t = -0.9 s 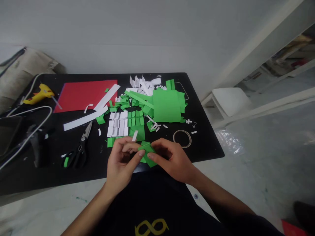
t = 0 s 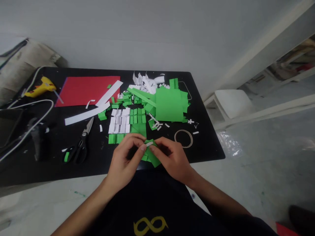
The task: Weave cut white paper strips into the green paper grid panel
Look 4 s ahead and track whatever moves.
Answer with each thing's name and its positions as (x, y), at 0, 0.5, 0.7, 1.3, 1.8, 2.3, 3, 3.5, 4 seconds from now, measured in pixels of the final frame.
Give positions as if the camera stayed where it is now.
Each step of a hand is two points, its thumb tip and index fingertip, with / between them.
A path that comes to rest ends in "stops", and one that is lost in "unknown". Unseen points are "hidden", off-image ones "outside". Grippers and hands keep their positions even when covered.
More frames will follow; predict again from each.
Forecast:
narrow folded green paper piece: (154, 154) (154, 154) (154, 154) (154, 158) (157, 159) (166, 148) (169, 146) stops
black-handled scissors: (83, 140) (83, 140) (83, 140) (83, 140) (83, 140) (83, 140) (83, 139) (83, 138) (66, 140)
thin roll of tape: (184, 138) (184, 138) (184, 138) (184, 138) (184, 138) (184, 138) (183, 138) (184, 131) (181, 130)
short white tape strip: (149, 144) (149, 143) (149, 144) (150, 146) (151, 148) (161, 139) (164, 139) stops
left hand: (144, 145)/(145, 149) (143, 146)/(145, 149) (144, 146)/(145, 149) (147, 147)/(145, 154) (147, 147)/(142, 152) (138, 145)/(139, 146) (80, 146)/(69, 147) (81, 148)/(72, 152) (70, 145)/(66, 147)
right hand: (149, 147)/(150, 151) (150, 146)/(150, 151) (150, 147)/(150, 152) (150, 148)/(151, 153) (154, 149)/(153, 155) (165, 138)/(164, 146) (180, 146)/(174, 130) (180, 136)/(179, 120) (183, 128)/(179, 118)

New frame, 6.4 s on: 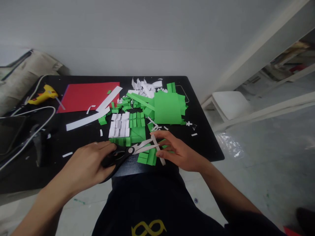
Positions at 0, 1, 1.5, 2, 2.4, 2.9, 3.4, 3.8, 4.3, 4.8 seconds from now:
narrow folded green paper piece: (168, 149) (168, 149) (168, 149) (168, 149) (168, 149) (168, 149) (167, 150) (167, 151) (156, 149) (151, 151)
black-handled scissors: (129, 151) (117, 141) (100, 141) (82, 142) stops
thin roll of tape: (158, 149) (165, 148) (181, 138) stops
short white tape strip: hidden hidden hidden (163, 133) (153, 144) (151, 152) (141, 153) (145, 153) (138, 136) (144, 135)
left hand: (112, 161)/(115, 156) (112, 153)/(102, 156) unknown
right hand: (157, 154)/(150, 136) (165, 154)/(160, 141) (175, 140)/(173, 129) (173, 146)/(161, 133) (162, 168)/(151, 144) (161, 154)/(156, 137) (168, 153)/(158, 142) (169, 148)/(170, 147) (160, 153)/(166, 147) (152, 154)/(151, 148)

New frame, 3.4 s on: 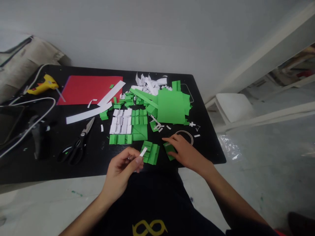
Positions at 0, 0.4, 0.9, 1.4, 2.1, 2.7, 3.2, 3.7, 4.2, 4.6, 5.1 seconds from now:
narrow folded green paper piece: (170, 151) (170, 151) (161, 150) (156, 152) (157, 155) (157, 156) (157, 157) (159, 157) (158, 159) (158, 158) (158, 154)
short white tape strip: (143, 152) (147, 153) (141, 134) (147, 134) (153, 147) (151, 146) (151, 147) (152, 145) (151, 146) (151, 146) (152, 143)
left hand: (140, 157)/(140, 161) (144, 157)/(143, 162) (155, 155)/(143, 141) (153, 152)/(146, 140) (148, 150)/(150, 155) (148, 150)/(148, 155) (148, 149)/(147, 155) (147, 146)/(139, 153) (149, 149)/(149, 150) stops
right hand: (169, 153)/(160, 141) (171, 148)/(172, 147) (163, 153)/(169, 147) (155, 154)/(153, 147) (154, 151)/(155, 146) (151, 149)/(151, 146) (150, 149)/(151, 147) (154, 145)/(154, 146) (153, 144)/(153, 148) (154, 145)/(154, 146) (155, 143)/(156, 140)

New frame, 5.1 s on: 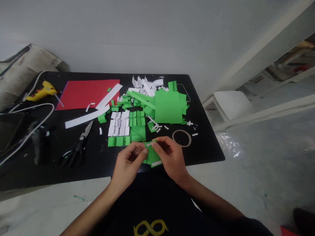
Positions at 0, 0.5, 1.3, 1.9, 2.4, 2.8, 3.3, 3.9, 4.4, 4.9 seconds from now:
left hand: (148, 149)/(147, 151) (147, 151)/(148, 154) (146, 151)/(147, 155) (146, 152)/(148, 155) (146, 152)/(147, 156) (147, 152)/(147, 155) (146, 152)/(147, 155) (147, 153)/(146, 159) stops
right hand: (152, 143)/(153, 141) (153, 148)/(148, 146) (154, 148)/(148, 150) (153, 148)/(147, 152) (154, 148)/(148, 152) (153, 148)/(149, 152) (153, 146)/(149, 150) (153, 150)/(150, 155) (153, 148)/(151, 152) (153, 148)/(149, 152)

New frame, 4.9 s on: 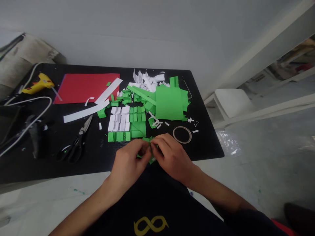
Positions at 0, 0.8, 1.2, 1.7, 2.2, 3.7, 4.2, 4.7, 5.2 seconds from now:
narrow folded green paper piece: (152, 152) (146, 143) (150, 138) (149, 135) (145, 137) (144, 139) (144, 133) (138, 130) (144, 134)
short white tape strip: (153, 160) (149, 153) (151, 149) (149, 146) hidden hidden (166, 132) stops
left hand: (148, 148)/(147, 153) (141, 139)/(140, 142) (144, 141)/(142, 135) (148, 148)/(146, 152) (148, 148)/(146, 153) (147, 149)/(147, 153) (143, 147)/(143, 150) (137, 145)/(136, 146) (141, 148)/(140, 150)
right hand: (154, 144)/(150, 147) (167, 129)/(162, 128) (149, 147)/(151, 139) (151, 143)/(157, 144) (153, 147)/(148, 148) (154, 145)/(150, 150) (170, 133)/(168, 134) (174, 133)/(165, 134) (162, 133)/(159, 135)

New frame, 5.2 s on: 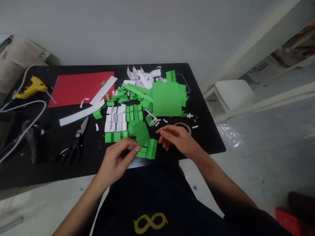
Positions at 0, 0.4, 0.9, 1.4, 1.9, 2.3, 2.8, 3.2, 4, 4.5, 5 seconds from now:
narrow folded green paper piece: (141, 133) (156, 152) (149, 148) (121, 150) (127, 152) (132, 150) (143, 149) (138, 150) (144, 147) stops
green paper grid panel: (148, 149) (148, 149) (148, 149) (145, 152) (151, 150) (150, 148) (153, 144) (150, 145) (154, 144) stops
left hand: (138, 148)/(138, 150) (138, 150)/(146, 148) (145, 147)/(144, 151) (117, 146)/(115, 149) (123, 147)/(122, 148) (127, 150)/(125, 149) (140, 150)/(141, 152) (134, 152)/(133, 152) (143, 149)/(139, 146) stops
right hand: (159, 132)/(157, 133) (156, 143)/(155, 144) (150, 151)/(152, 149) (145, 149)/(138, 150) (150, 151)/(155, 145) (154, 159)/(150, 155) (151, 160)/(147, 154) (149, 156)/(147, 151) (153, 152)/(147, 151) stops

